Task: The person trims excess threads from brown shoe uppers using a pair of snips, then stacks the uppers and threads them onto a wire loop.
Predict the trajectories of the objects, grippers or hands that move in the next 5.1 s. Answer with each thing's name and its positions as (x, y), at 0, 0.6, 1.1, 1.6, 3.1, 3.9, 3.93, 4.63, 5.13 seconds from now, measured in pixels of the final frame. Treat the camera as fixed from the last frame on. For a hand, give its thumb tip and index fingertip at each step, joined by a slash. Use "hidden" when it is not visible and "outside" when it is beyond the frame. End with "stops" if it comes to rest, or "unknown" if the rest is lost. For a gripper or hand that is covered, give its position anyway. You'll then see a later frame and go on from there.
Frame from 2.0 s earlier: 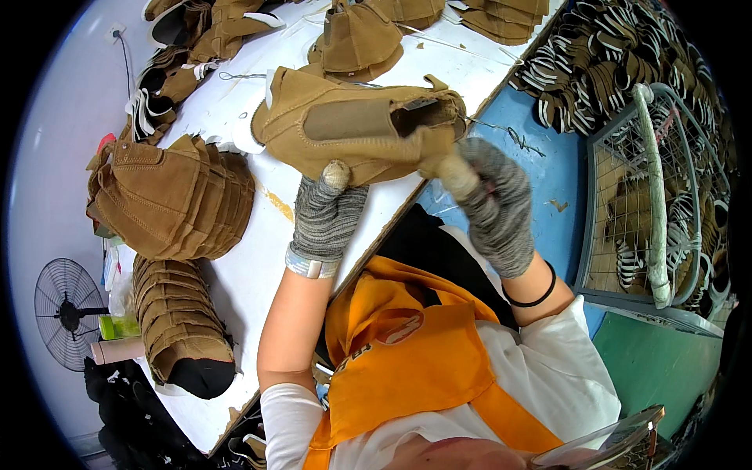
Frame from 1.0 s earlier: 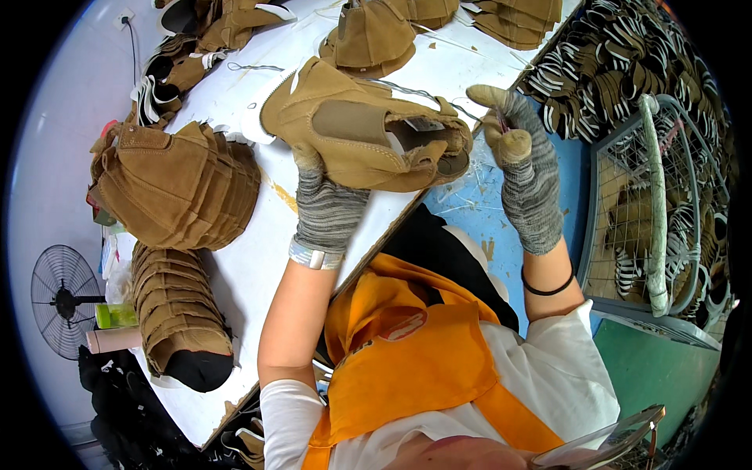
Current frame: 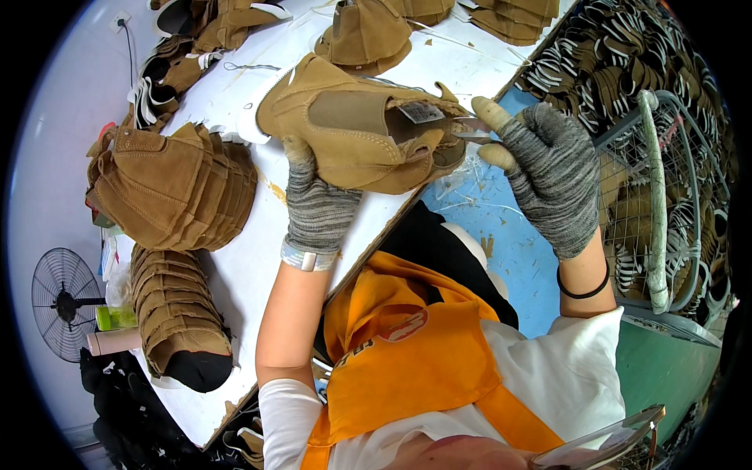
brown suede shoe upper: (369, 128) (374, 129) (372, 130) (374, 129) (392, 140) (376, 127) (373, 125) (372, 143) (391, 151)
pink-handled thread snips: (475, 129) (485, 121) (476, 124) (471, 114) (487, 153) (429, 102) (432, 96) (413, 77) (481, 53)
right hand: (488, 153)/(481, 105) (504, 144)/(496, 101) (504, 145)/(486, 110) (499, 135)/(478, 95) (459, 149)/(457, 110) (385, 124)/(386, 121) (389, 116)/(389, 115) (386, 93)/(375, 99) (440, 71)/(425, 81)

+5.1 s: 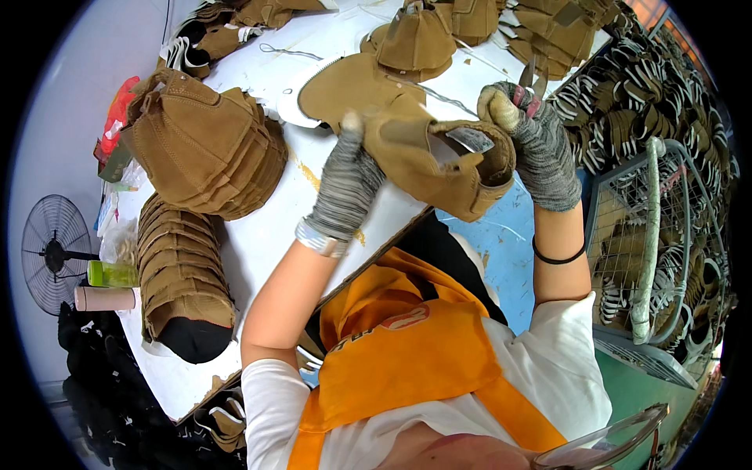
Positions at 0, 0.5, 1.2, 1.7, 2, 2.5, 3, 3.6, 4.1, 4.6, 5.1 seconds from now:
brown suede shoe upper: (432, 155) (425, 122) (161, 84) (205, 116) (212, 107) (196, 130) (180, 121) stops
brown suede shoe upper: (343, 89) (343, 89) (343, 89) (343, 89) (343, 89) (349, 99) (354, 98) (363, 99) (359, 117) (350, 110) (361, 114)
pink-handled thread snips: (530, 89) (555, 92) (219, 19) (260, 70) (254, 61) (415, 124) (438, 120) (447, 109) (437, 94) (461, 73) (449, 74)
left hand: (345, 113)/(380, 103) (367, 122)/(383, 104) (98, 125)/(112, 113) (171, 165)/(180, 167) (129, 67)/(128, 42) (163, 81)/(147, 79) (169, 75)/(152, 61) (349, 127)/(333, 109) (357, 142)/(344, 121) (311, 140)/(323, 115) (294, 144)/(323, 125)
right hand: (496, 98)/(477, 101) (533, 78)/(504, 75) (234, 62)/(219, 49) (250, 84)/(255, 89) (244, 72)/(256, 82) (392, 136)/(385, 140) (413, 127)/(429, 108) (416, 113)/(435, 95) (409, 106)/(421, 67) (438, 79)/(437, 71) (432, 77)/(420, 85)

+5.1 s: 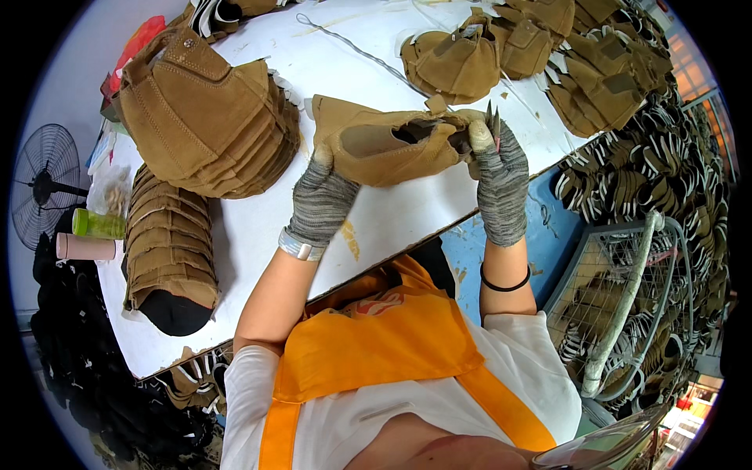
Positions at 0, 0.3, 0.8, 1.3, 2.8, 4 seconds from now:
brown suede shoe upper: (394, 141) (372, 146) (363, 148) (362, 142) (337, 152) (353, 163)
pink-handled thread snips: (493, 125) (484, 136) (473, 142) (473, 144) (460, 168) (481, 169)
left hand: (313, 145)/(347, 129) (311, 145)/(345, 122) (313, 144)/(350, 126) (317, 142)/(353, 129) (330, 146)/(350, 129) (336, 148)/(370, 140)
right hand: (476, 124)/(459, 123) (467, 131)/(450, 125) (452, 136)/(440, 133) (450, 139)/(438, 135) (420, 166)/(426, 141) (456, 152)/(445, 151)

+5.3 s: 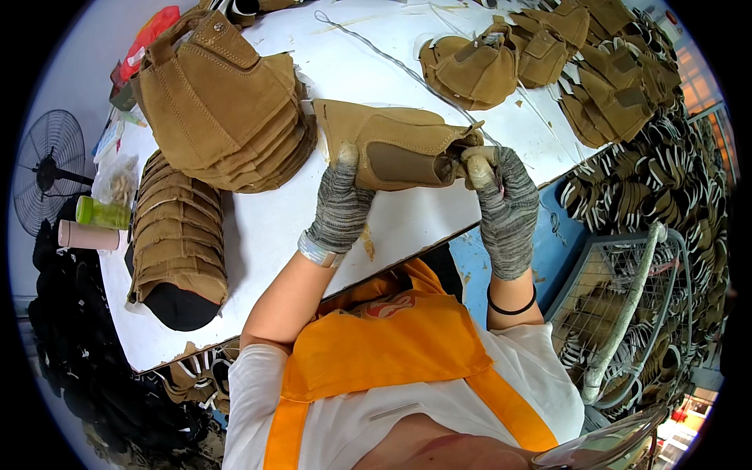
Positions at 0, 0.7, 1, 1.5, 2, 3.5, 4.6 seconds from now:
brown suede shoe upper: (397, 147) (405, 136) (410, 129) (438, 123) (447, 149) (367, 178) (391, 196)
pink-handled thread snips: (499, 182) (516, 191) (506, 169) (529, 168) hidden (537, 180) (486, 157)
left hand: (346, 143)/(374, 131) (329, 139)/(380, 123) (326, 137)/(375, 122) (435, 179)/(436, 147) (444, 228)/(435, 176) (277, 185)/(327, 141) (304, 198)/(344, 155)
right hand: (473, 162)/(468, 157) (497, 164)/(500, 146) (480, 153)/(485, 135) (526, 172)/(508, 135) (498, 174)/(514, 147) (529, 168)/(491, 155) (489, 172)/(490, 153)

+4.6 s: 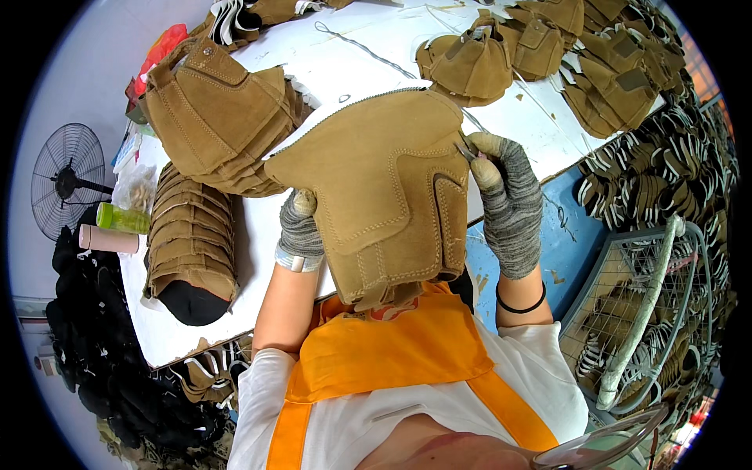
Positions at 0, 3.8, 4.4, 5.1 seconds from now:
brown suede shoe upper: (382, 194) (403, 203) (126, 88) (185, 59)
pink-handled thread snips: (469, 148) hidden hidden outside
left hand: (297, 198)/(337, 157) (323, 182)/(354, 151) (90, 129)/(114, 90) (157, 106)/(167, 94)
right hand: (472, 163)/(474, 145) (488, 165)/(494, 133) (268, 19)/(261, 7) (244, 36)/(238, 19)

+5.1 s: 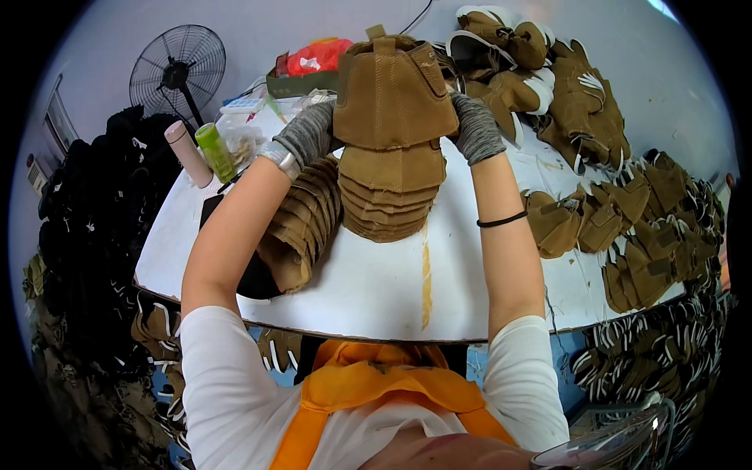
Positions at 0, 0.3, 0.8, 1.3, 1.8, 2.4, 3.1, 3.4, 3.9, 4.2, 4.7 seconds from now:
brown suede shoe upper: (394, 94) (397, 84) (396, 119) (433, 174) (421, 122) (416, 111) (423, 115) (423, 116) hidden hidden hidden
pink-handled thread snips: (454, 89) (461, 77) (463, 138) (456, 198) (474, 178) (453, 151) (443, 168) (445, 173) (440, 194) (442, 194) (435, 194)
left hand: (348, 105)/(357, 103) (354, 74)/(359, 82) (355, 77)/(361, 69) (451, 128)/(444, 98) (441, 85)/(430, 68) (430, 82)/(420, 76) (430, 81)/(423, 73) (432, 80)/(422, 74) (430, 77)/(421, 71) (432, 76)/(421, 70) (426, 74)/(418, 69)
right hand: (433, 112)/(434, 94) (438, 101)/(436, 84) (453, 136)/(450, 145) (444, 194)/(442, 201) (457, 171)/(456, 175) (428, 146)/(436, 143) (415, 173)/(434, 150) (414, 171)/(433, 160) (403, 203)/(431, 165) (406, 202)/(433, 168) (405, 227)/(431, 165)

